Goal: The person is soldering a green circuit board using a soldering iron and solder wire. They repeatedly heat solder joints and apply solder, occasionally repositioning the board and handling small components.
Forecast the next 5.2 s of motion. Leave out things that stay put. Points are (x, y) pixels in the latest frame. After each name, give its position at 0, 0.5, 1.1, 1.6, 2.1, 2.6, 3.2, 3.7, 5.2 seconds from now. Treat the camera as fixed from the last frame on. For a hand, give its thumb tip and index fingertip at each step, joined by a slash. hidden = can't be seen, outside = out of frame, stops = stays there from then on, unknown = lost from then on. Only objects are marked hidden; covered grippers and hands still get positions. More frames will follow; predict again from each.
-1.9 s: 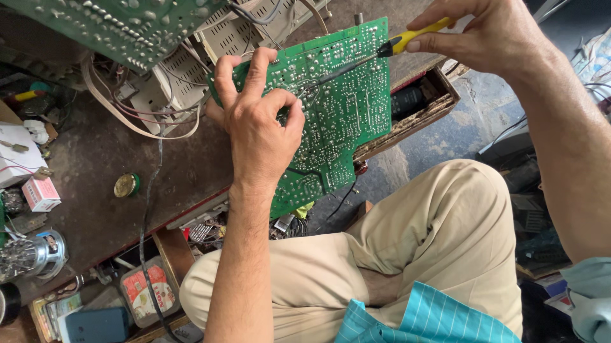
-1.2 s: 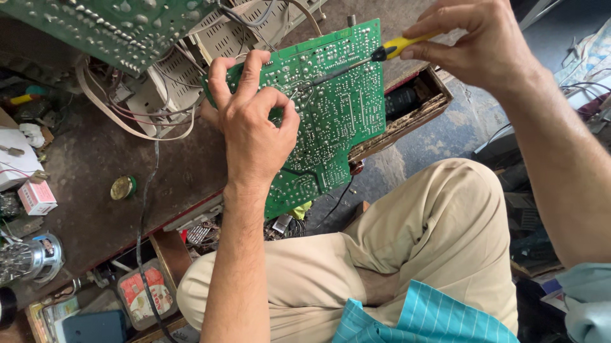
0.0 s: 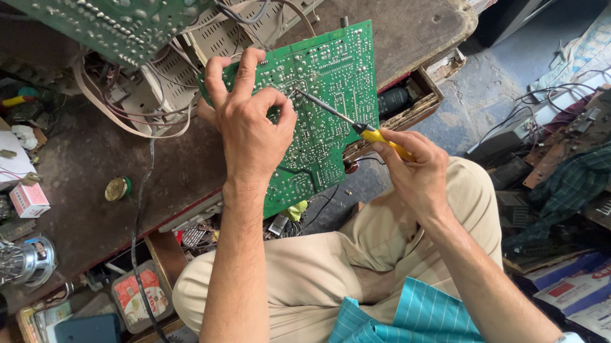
yellow-handled soldering iron: (361, 129) (370, 129) (359, 133) (357, 135) (390, 132) (377, 132) (368, 145) (373, 146) (368, 141)
solder wire: (287, 98) (286, 99) (286, 100) (285, 100) (285, 110) (310, 219) (347, 208) (352, 222) (335, 206)
left hand: (287, 103)/(282, 116) (283, 106)/(274, 120) (285, 108)/(276, 122) (285, 108)/(276, 122) (287, 115)/(277, 129) (295, 194)/(297, 192) (347, 207)/(338, 202) (341, 230)/(351, 220) (333, 206)/(328, 201)
right hand: (377, 145)/(382, 131) (384, 149)/(393, 136) (376, 152)/(383, 137) (375, 154)/(381, 141) (400, 160)/(405, 147) (363, 171)/(365, 156) (354, 193)/(359, 172) (356, 197)/(363, 171) (352, 189)/(358, 163)

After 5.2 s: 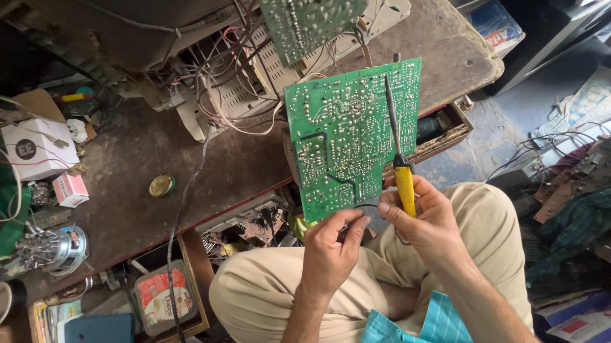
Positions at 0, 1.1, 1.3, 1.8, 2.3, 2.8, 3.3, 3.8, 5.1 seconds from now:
yellow-handled soldering iron: (400, 162) (379, 166) (377, 163) (368, 152) (367, 149) (365, 150) (362, 151) (369, 148) (396, 150)
solder wire: (368, 219) (295, 109) (294, 110) (306, 106) (306, 107) (306, 108) (306, 108) (307, 102) (315, 114)
left hand: (366, 219)/(361, 214) (292, 117)/(286, 113) (289, 119)/(286, 117) (301, 116)/(296, 115) (302, 116)/(297, 115) (302, 118)/(297, 117) (302, 117)/(296, 117) (302, 112)/(297, 113) (310, 119)/(306, 121)
right hand: (383, 206)/(388, 182) (393, 194)/(400, 175) (392, 188)/(397, 171) (384, 175)/(388, 157) (383, 173)/(386, 155) (381, 174)/(385, 156) (377, 178)/(382, 160) (382, 173)/(387, 157) (406, 176)/(414, 160)

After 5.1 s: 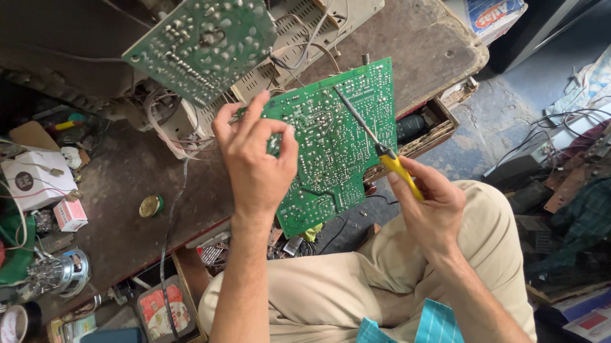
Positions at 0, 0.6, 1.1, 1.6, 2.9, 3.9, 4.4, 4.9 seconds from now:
yellow-handled soldering iron: (383, 151) (359, 153) (354, 150) (356, 146) stops
right hand: (395, 177)/(403, 159) (372, 175)/(377, 160) (370, 174)/(375, 157) (371, 168)/(375, 151) stops

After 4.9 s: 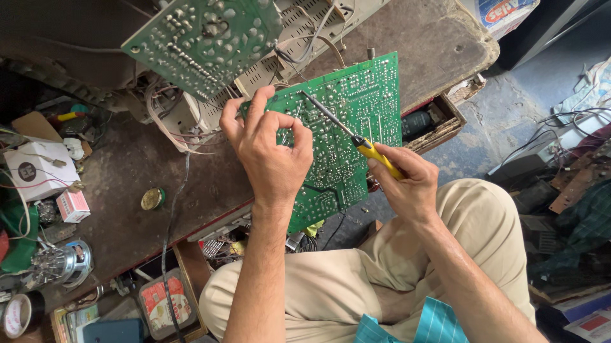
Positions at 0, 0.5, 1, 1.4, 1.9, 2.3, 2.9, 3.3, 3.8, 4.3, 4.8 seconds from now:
yellow-handled soldering iron: (358, 141) (375, 141) (354, 147) (352, 148) (353, 147) (352, 147) (353, 146) (353, 146) (354, 148) (353, 146) (365, 144)
right hand: (372, 161)/(377, 145) (386, 164)/(395, 147) (368, 171)/(374, 153) (366, 169)/(371, 152) (366, 170)/(371, 153) (366, 169)/(371, 153) (367, 169)/(371, 151) (367, 168)/(372, 151) (367, 169)/(372, 152) (367, 169)/(372, 152) (377, 170)/(385, 151)

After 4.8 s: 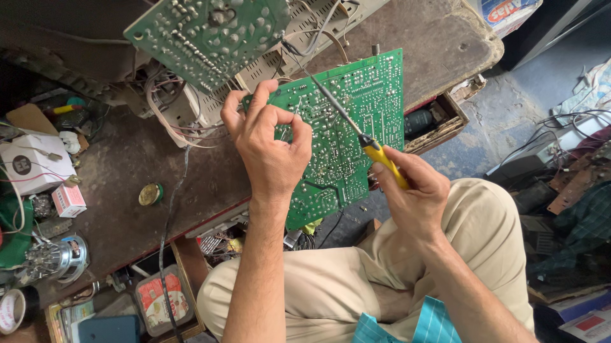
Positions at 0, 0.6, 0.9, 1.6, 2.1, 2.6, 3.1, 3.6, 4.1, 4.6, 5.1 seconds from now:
yellow-handled soldering iron: (367, 142) (360, 146) (356, 145) (355, 147) (370, 144) (397, 145) (449, 127) (469, 129) (521, 97) (568, 78) (486, 82)
solder wire: (296, 111) (298, 103) (298, 106) (297, 108) (297, 106) (280, 133) hidden hidden hidden hidden hidden
small round flux tin: (150, 194) (150, 194) (150, 194) (150, 194) (150, 194) (150, 194) (150, 194) (149, 195) (252, 192) (345, 127) (439, 61)
left hand: (292, 119)/(288, 125) (293, 114)/(289, 122) (292, 116)/(289, 123) (293, 118)/(289, 124) (293, 116)/(288, 123) (273, 143)/(263, 145) (139, 183)/(135, 204) (171, 181)/(136, 181) (263, 208)/(236, 187) (432, 62)/(431, 31) (436, 37)/(419, 52)
right hand: (378, 168)/(386, 150) (373, 170)/(378, 153) (370, 168)/(376, 151) (369, 171)/(373, 153) (384, 168)/(390, 151) (408, 170)/(415, 153) (455, 156)/(460, 144) (474, 159)/(483, 142) (524, 125)/(537, 108) (578, 112)/(593, 92) (513, 97)/(523, 81)

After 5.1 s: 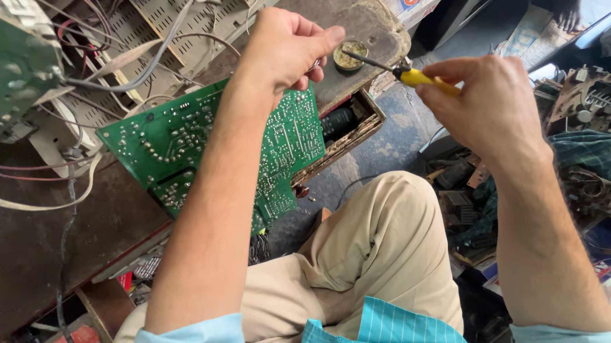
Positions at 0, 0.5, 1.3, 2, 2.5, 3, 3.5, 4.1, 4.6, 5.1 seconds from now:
yellow-handled soldering iron: (402, 72) (363, 103) (288, 158) (286, 154) (290, 154) (292, 152) (288, 150) (289, 150) (298, 147) (292, 152)
solder wire: hidden hidden (192, 114) (199, 114) (199, 116) (205, 112) (204, 113) (205, 109) (205, 117) (207, 110)
left hand: (347, 28)/(332, 44) (206, 119)/(199, 121) (194, 125)/(180, 124) (199, 125)/(189, 127) (199, 125)/(188, 126) (206, 122)/(195, 124) (204, 123)/(194, 127) (205, 119)/(195, 122) (205, 124)/(196, 130) (208, 118)/(199, 126)
right hand: (427, 88)/(435, 70) (381, 131)/(390, 109) (307, 182)/(310, 163) (304, 177)/(305, 157) (307, 177)/(310, 159) (308, 176)/(311, 157) (306, 173)/(307, 155) (306, 172)/(307, 155) (313, 173)/(316, 153) (308, 174)/(311, 156)

